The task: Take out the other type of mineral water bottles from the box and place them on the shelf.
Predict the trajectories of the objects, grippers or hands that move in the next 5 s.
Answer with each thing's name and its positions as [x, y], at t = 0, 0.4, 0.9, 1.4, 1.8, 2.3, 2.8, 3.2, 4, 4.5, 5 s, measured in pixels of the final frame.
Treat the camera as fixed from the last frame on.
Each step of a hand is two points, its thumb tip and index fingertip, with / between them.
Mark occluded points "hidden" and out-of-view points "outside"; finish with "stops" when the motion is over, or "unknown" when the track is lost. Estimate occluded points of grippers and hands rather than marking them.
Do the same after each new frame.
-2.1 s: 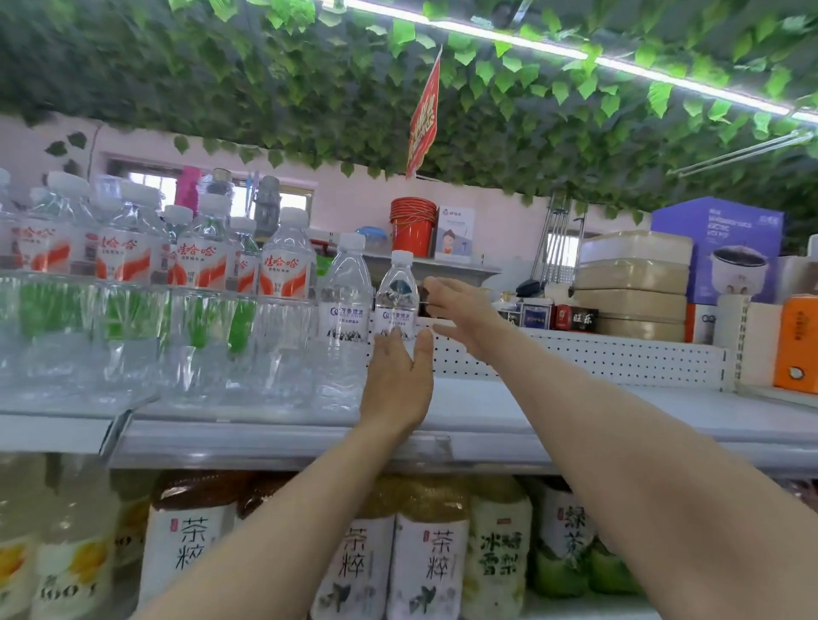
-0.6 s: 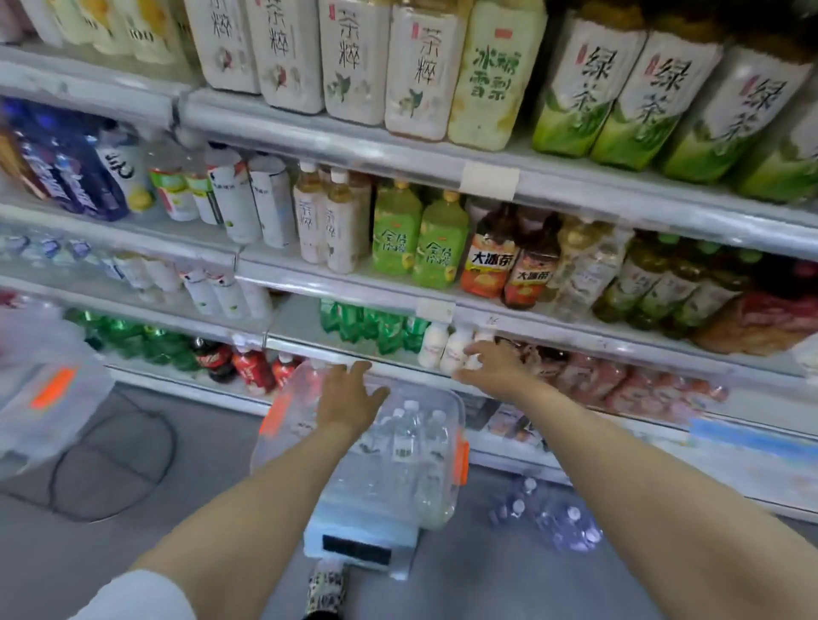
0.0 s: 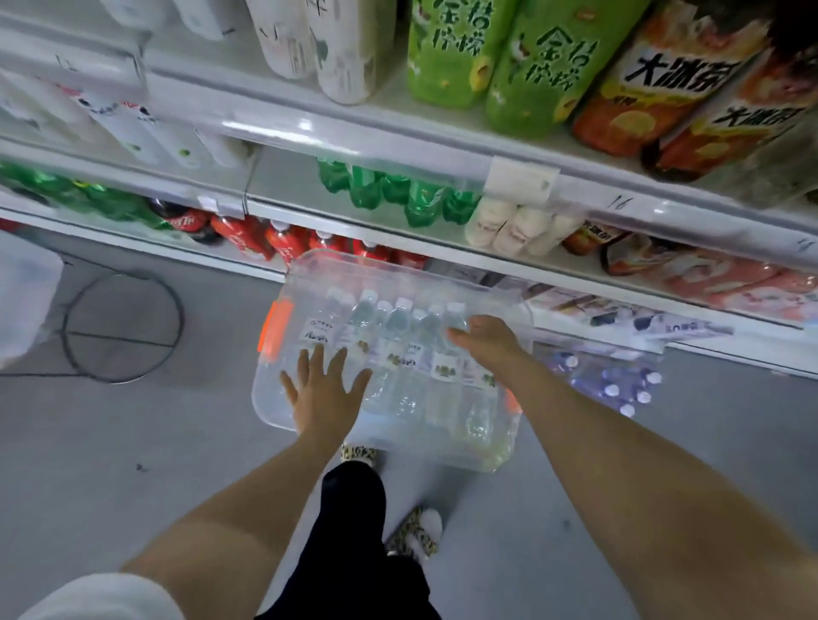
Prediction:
clear water bottle with white label: [447, 363] [443, 370] [438, 367] [438, 368] [434, 369] [432, 371] [437, 370] [435, 373] [435, 376] [479, 376] hidden
left hand: [365, 369]/[342, 349] [354, 361]/[336, 345] [354, 358]/[335, 345] [356, 357]/[333, 344] [355, 357]/[333, 344] [355, 357]/[333, 344] [356, 358]/[333, 346] [356, 358]/[333, 346] [349, 353]/[330, 340] [408, 372]/[395, 329] unknown
right hand: [444, 330]/[457, 333] [417, 329]/[460, 320] [423, 351]/[432, 325] [424, 340]/[435, 324] [402, 346]/[421, 329] [405, 352]/[418, 330] [412, 346]/[435, 329] [423, 350]/[417, 332] [418, 355]/[425, 339] [470, 307]/[495, 302] unknown

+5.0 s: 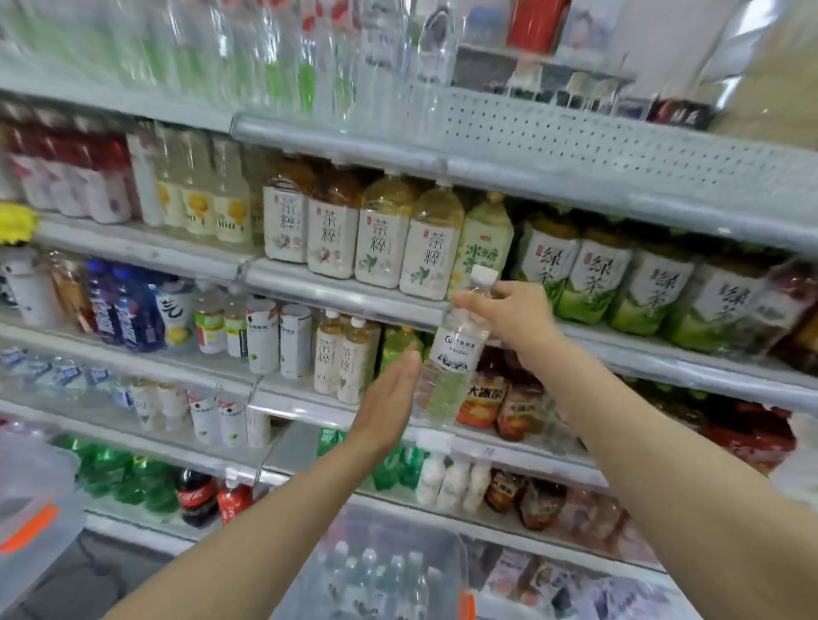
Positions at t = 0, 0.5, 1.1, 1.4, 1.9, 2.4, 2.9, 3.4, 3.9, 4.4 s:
clear water bottle with white label: [456, 348] [479, 71] [439, 41] [436, 56] stops
left hand: [417, 349]/[418, 336] [431, 84]/[447, 78] [423, 73]/[417, 60] [424, 82]/[419, 75] [420, 86]/[412, 72] [421, 85]/[411, 74] [428, 82]/[392, 53] [392, 314]/[373, 277] [295, 497]/[283, 481] [283, 562]/[259, 554]
right hand: [448, 293]/[468, 301] outside outside outside/[461, 18] outside/[441, 21] outside/[462, 24] [473, 93]/[497, 40] [449, 327]/[465, 276] [363, 489]/[384, 457] [302, 532]/[319, 541]

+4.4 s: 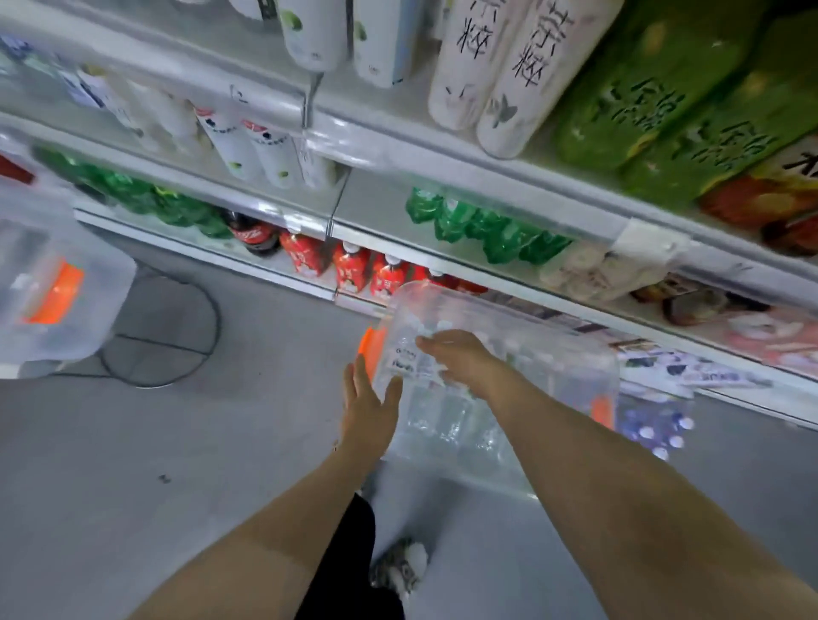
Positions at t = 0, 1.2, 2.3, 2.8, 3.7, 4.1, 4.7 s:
clear water bottle with white label: [406, 362] [400, 369] [625, 400] hidden hidden hidden hidden
left hand: [396, 378]/[359, 356] [390, 371]/[360, 351] [503, 335]/[457, 316] unknown
right hand: [412, 340]/[429, 340] [390, 328]/[401, 324] [626, 315]/[633, 281] unknown

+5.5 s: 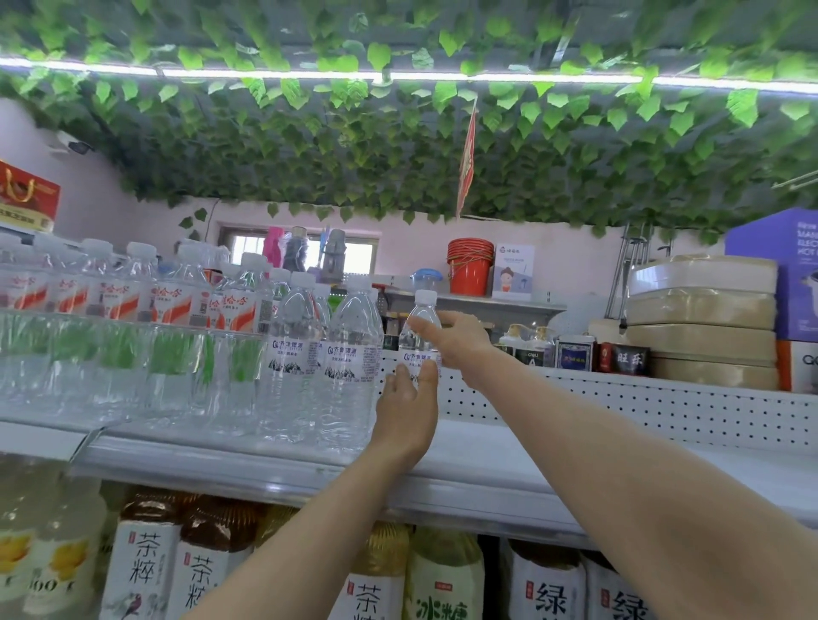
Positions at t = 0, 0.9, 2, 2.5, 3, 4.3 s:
clear water bottle with white label: [418, 358] [394, 379] stops
left hand: [430, 359]/[403, 358] outside/[272, 616] unknown
right hand: [412, 315]/[429, 315] outside/[439, 593] outside outside outside outside

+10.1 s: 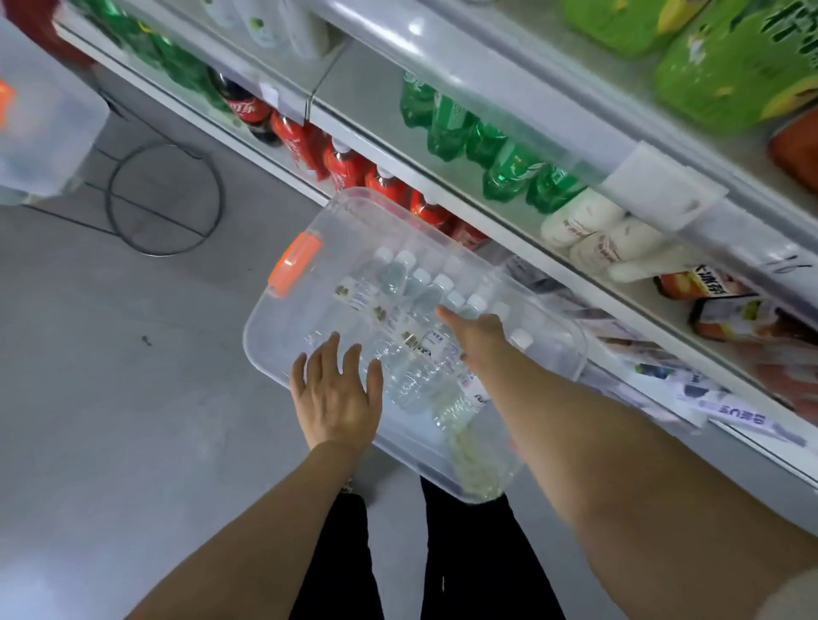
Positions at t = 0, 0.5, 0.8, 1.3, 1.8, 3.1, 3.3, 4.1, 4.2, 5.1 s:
clear water bottle with white label: [431, 345] [442, 377] [546, 447] hidden hidden hidden hidden hidden hidden hidden
left hand: [370, 362]/[353, 356] [362, 356]/[365, 348] [425, 377]/[468, 316] unknown
right hand: [436, 302]/[474, 324] [451, 347]/[499, 327] [590, 374]/[689, 326] unknown

